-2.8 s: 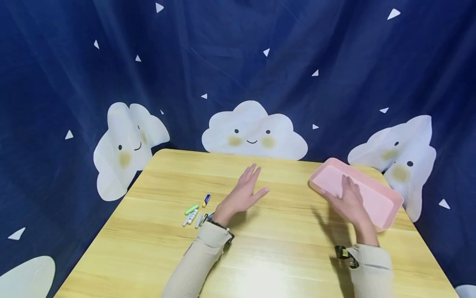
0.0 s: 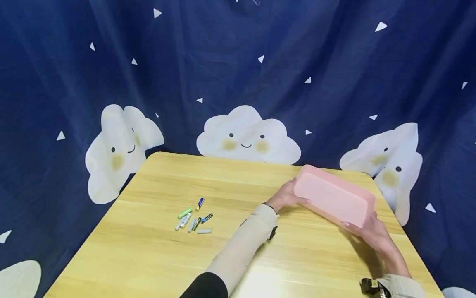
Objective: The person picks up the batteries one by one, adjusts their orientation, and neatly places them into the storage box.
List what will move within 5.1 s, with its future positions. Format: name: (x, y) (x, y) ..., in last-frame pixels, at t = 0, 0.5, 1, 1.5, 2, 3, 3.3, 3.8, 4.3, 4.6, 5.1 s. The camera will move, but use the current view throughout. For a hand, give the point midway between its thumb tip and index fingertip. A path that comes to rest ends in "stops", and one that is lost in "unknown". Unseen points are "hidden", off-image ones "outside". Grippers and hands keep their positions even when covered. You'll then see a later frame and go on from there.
pink storage box: (335, 197) (319, 194) (305, 190) (290, 188) (282, 187) (265, 186) (260, 187) (257, 188) stops
left hand: (303, 189) (289, 189) (275, 188) (262, 189) (253, 189) (237, 192) (234, 193) (229, 193) stops
right hand: (355, 217) (345, 211) (328, 205) (315, 199) (307, 197) (290, 195) (284, 195) (283, 197) (277, 200) (280, 199) (281, 199)

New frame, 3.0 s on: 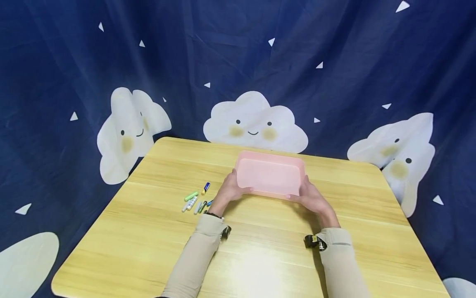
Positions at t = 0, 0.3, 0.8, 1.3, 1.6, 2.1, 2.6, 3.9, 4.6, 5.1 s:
pink storage box: (270, 175) (265, 175) (262, 176) (259, 177) stops
left hand: (242, 179) (239, 180) (234, 180) (232, 183) (232, 183) (232, 182) (221, 171) (204, 190) (210, 191) (212, 192)
right hand: (295, 184) (289, 184) (287, 186) stops

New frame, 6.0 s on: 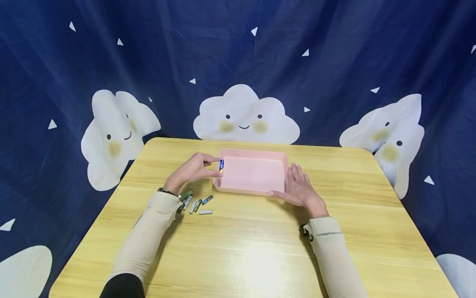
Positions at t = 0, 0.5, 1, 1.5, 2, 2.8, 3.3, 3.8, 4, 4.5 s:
left hand: (221, 168) (229, 166) (224, 166) (220, 174) (219, 173) (220, 164) (197, 166) (183, 191) (182, 196) (181, 196)

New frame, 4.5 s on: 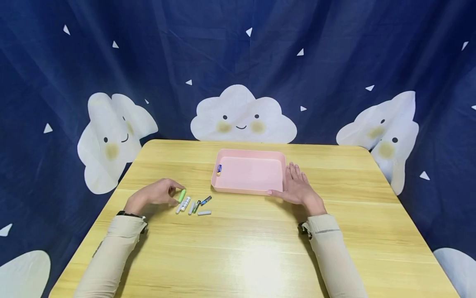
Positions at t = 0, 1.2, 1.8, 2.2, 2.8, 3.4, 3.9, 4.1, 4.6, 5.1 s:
light green battery: (181, 195) (186, 179) (198, 167) (205, 162) (217, 161) (222, 166) stops
left hand: (179, 198) (184, 181) (195, 168) (202, 163) (215, 163) (221, 167) (222, 171) stops

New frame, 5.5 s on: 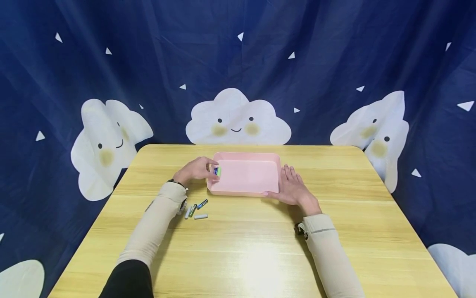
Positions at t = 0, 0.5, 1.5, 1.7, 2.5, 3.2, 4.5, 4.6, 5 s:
slim white battery: (176, 210) (176, 210) (176, 210) (176, 210) (176, 210) (174, 208) (177, 192) (178, 189) (183, 176)
left hand: (217, 172) (209, 166) (180, 197) (178, 205) (175, 213) (173, 211) (177, 193) (177, 190) (182, 176)

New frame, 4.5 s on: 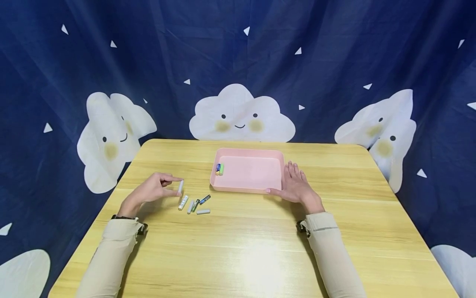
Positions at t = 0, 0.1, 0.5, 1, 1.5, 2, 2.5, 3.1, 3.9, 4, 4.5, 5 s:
slim white battery: (181, 187) (181, 185) (187, 172) (195, 162) (208, 158) (219, 162) (225, 166) stops
left hand: (180, 188) (180, 185) (185, 172) (194, 163) (207, 159) (217, 162) (224, 166) (225, 169) (224, 171) (225, 170) (224, 170) (217, 162)

